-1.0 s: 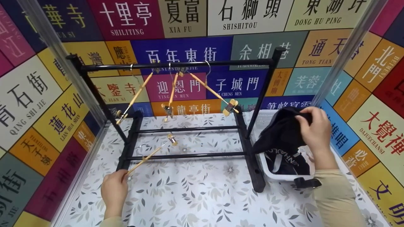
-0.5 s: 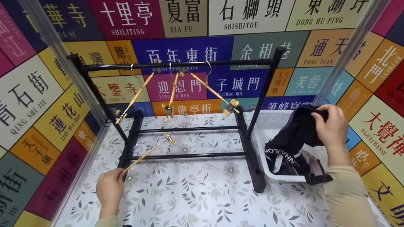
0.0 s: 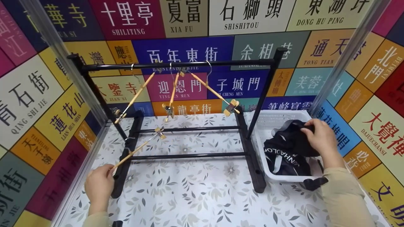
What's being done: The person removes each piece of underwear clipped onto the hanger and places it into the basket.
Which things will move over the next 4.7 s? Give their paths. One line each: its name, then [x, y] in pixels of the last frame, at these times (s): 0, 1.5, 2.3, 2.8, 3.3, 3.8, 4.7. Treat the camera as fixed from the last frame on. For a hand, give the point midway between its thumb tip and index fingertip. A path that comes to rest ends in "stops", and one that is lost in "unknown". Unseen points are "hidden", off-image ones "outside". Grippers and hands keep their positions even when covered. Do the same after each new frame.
wooden clip hanger: [135, 151] [119, 135] [116, 119] [116, 112] [114, 101] [117, 91] [122, 88]
black underwear: [297, 139] [296, 149] [297, 148] stops
left hand: [117, 164] [102, 147] [98, 133] [96, 126] [94, 116] [99, 106] [108, 98]
right hand: [308, 124] [300, 151] [298, 151] [302, 147] [297, 142] [287, 144] [270, 146]

